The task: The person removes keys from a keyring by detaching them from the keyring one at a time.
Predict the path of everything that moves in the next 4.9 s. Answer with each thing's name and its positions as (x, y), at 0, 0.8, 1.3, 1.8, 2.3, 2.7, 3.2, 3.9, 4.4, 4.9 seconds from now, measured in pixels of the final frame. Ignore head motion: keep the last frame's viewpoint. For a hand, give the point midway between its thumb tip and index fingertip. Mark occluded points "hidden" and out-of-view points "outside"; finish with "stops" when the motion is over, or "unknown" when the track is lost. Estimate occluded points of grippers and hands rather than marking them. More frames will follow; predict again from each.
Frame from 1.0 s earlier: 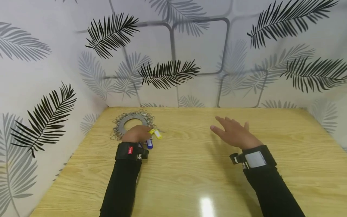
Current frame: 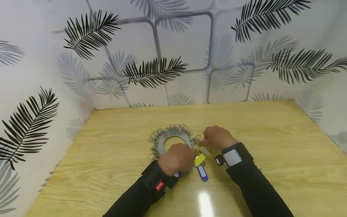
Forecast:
key with yellow tag: (204, 151) (203, 145) (198, 145) (196, 142) (196, 137) (197, 137) (195, 134) hidden hidden hidden
left hand: (192, 154) (191, 140) (191, 141) (191, 139) (192, 138) (190, 138) (190, 135) (193, 136) (192, 133) (192, 130)
right hand: (202, 142) (195, 135) (191, 135) (191, 133) (193, 131) (191, 131) (191, 133) (191, 130) (192, 128) (193, 125)

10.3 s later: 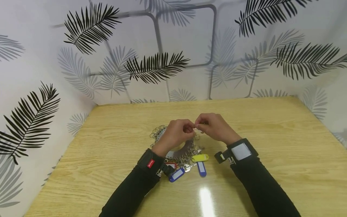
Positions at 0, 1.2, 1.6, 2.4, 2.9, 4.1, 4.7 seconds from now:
metal key organizer ring with tagged keys: (175, 145) (178, 145) (177, 143) (172, 140) (169, 139) stops
key with yellow tag: (200, 158) (200, 158) (200, 158) (200, 154) (197, 151) (197, 143) (200, 137)
left hand: (194, 129) (192, 131) (186, 143) (182, 144) (181, 138) (187, 139) (190, 136)
right hand: (195, 125) (265, 124) unknown

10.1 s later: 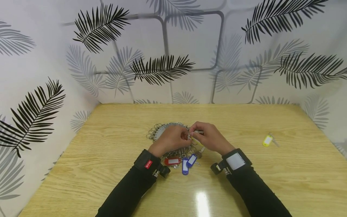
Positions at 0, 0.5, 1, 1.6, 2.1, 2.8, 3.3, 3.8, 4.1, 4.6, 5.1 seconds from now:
key with yellow tag: (197, 137) (198, 137) (198, 140) (199, 138) (191, 136) (252, 131) (255, 135) (253, 136) stops
key with blue tag: (192, 161) (192, 161) (192, 161) (192, 161) (192, 161) (192, 161) (192, 161) (194, 158) (195, 156) (194, 141) (198, 141)
left hand: (189, 139) (191, 138) (190, 137) (190, 131) (188, 125) (188, 125) (188, 126) (186, 143) (183, 143) (182, 139) (191, 137)
right hand: (190, 132) (192, 131) (191, 131) (192, 127) (191, 131) (247, 129) (252, 132) unknown

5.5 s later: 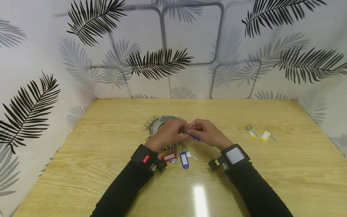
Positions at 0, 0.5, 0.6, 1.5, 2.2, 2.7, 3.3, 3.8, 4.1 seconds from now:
key with blue tag: (195, 136) (198, 128) stops

